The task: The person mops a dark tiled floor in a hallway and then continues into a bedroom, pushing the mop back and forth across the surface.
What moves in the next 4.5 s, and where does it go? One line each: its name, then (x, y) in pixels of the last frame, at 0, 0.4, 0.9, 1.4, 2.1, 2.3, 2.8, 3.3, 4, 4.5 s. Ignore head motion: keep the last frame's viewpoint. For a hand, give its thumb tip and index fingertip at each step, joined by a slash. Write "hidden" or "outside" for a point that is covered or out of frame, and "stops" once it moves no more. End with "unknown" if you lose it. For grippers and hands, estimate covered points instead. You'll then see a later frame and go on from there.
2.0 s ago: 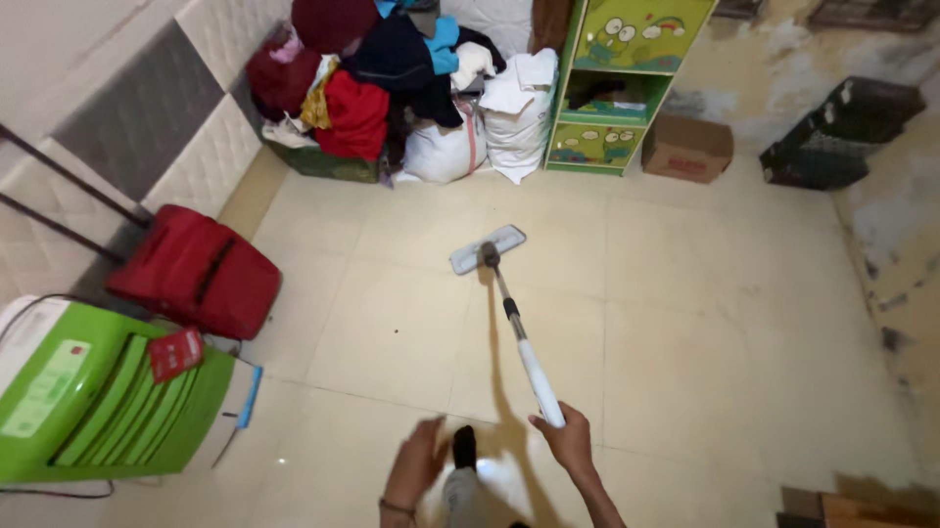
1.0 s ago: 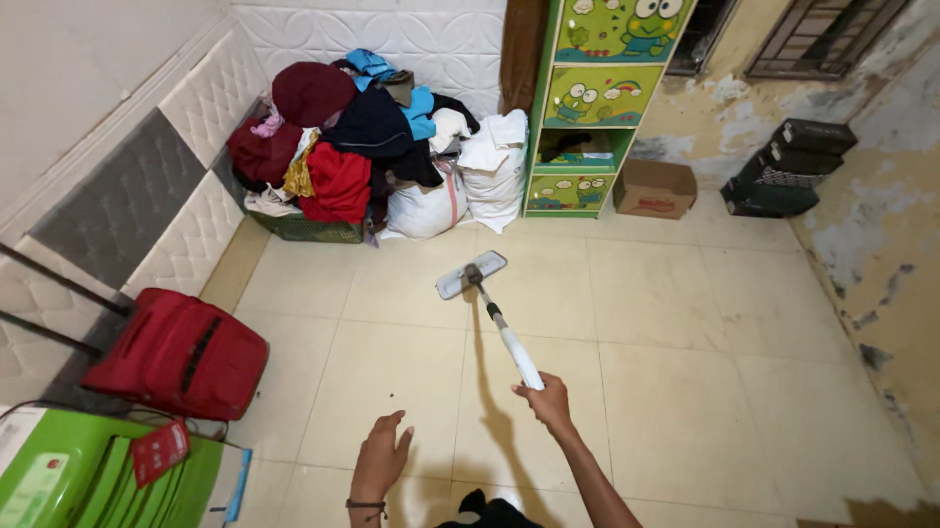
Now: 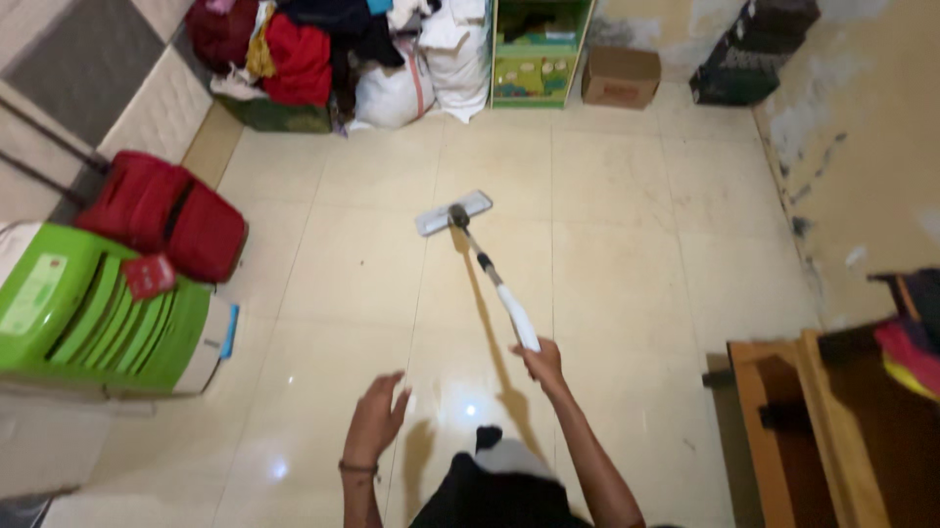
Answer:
flat spray mop with white handle: (483, 261) (490, 376) (539, 470) outside (560, 498) (522, 458) (486, 420) (459, 299) (428, 198) (400, 127)
left hand: (408, 389)/(402, 373) outside outside outside outside outside outside (333, 520)/(324, 504) (320, 354)/(313, 340) (249, 199)/(237, 182)
right hand: (512, 347)/(521, 354) (520, 482)/(532, 477) outside outside outside outside (502, 523)/outside (472, 374)/(484, 381) (437, 276)/(447, 283) (405, 193)/(410, 196)

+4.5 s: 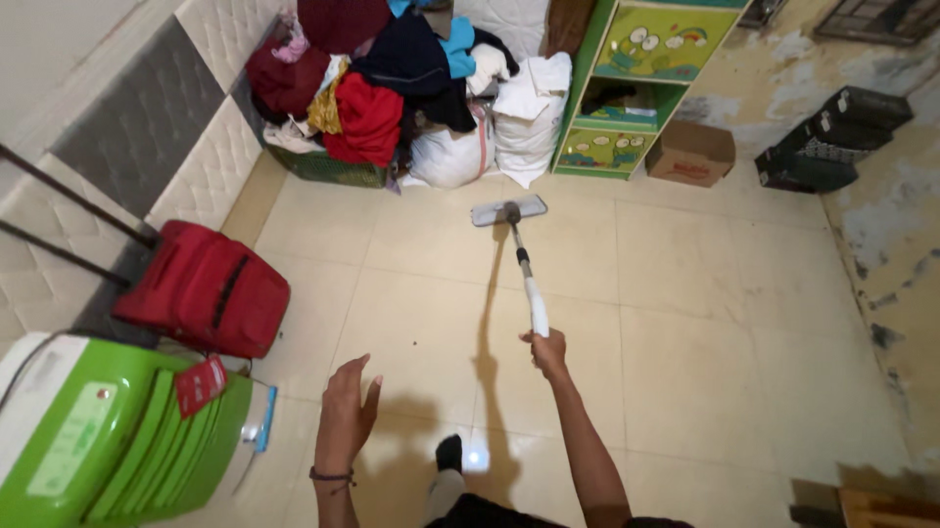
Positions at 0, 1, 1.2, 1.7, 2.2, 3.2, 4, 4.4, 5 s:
flat spray mop with white handle: (521, 257) (507, 278) (524, 318) (535, 403) outside outside outside outside (545, 433)
left hand: (378, 383)/(365, 360) (513, 403)/(495, 350) (543, 427)/(529, 379) (510, 479)/(522, 491) outside outside outside outside outside
right hand: (522, 335)/(529, 339) (496, 341)/(492, 343) (534, 413)/(522, 384) outside outside outside outside outside outside

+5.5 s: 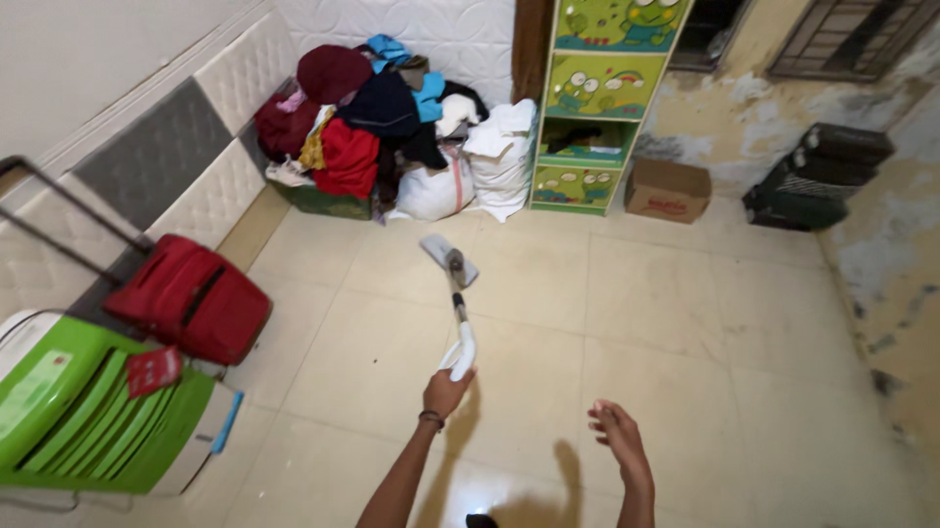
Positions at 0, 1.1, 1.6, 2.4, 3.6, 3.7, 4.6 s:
flat spray mop with white handle: (458, 301) (372, 429) outside outside outside outside outside
left hand: (475, 370)/(461, 382) (344, 524)/outside outside outside outside outside outside
right hand: (599, 403)/(594, 401) outside outside outside outside outside outside

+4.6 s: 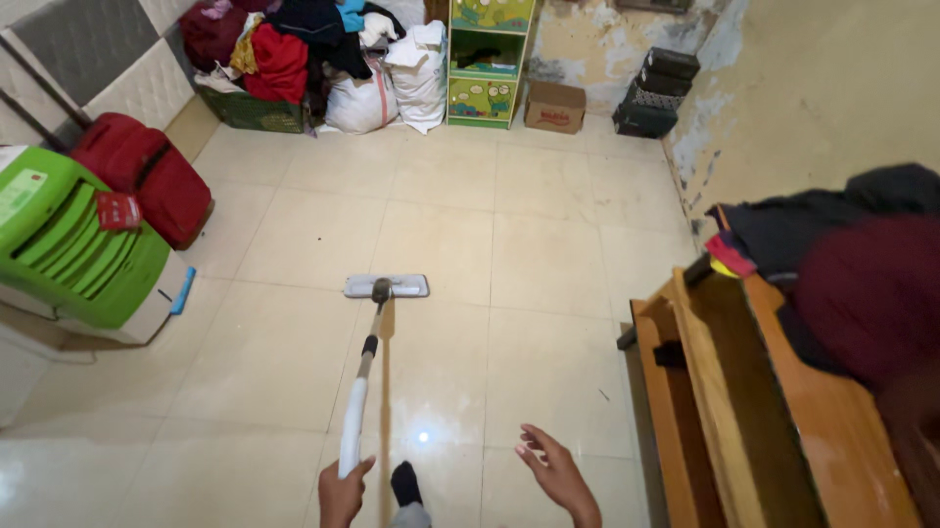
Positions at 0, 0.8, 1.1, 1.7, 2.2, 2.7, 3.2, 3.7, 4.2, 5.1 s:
flat spray mop with white handle: (370, 346) (346, 267) (346, 235) (397, 148) (424, 138) (401, 137) (392, 212) (436, 249) (489, 294) (438, 243)
left hand: (373, 459)/(366, 475) (349, 355)/(341, 370) (348, 309)/(344, 321) (427, 202)/(417, 203) (371, 215)/(362, 211) (377, 209)/(370, 205) (290, 334)/(279, 335) (340, 381)/(327, 379) (477, 441)/(465, 438) (366, 415)/(350, 414)
right hand: (520, 450)/(525, 428) (425, 313)/(435, 297) (408, 288)/(417, 277) (404, 187)/(407, 197) (455, 189)/(467, 174) (416, 192)/(422, 176) (394, 285)/(406, 266) (498, 308)/(495, 292) (560, 379)/(556, 349) (480, 306)/(480, 281)

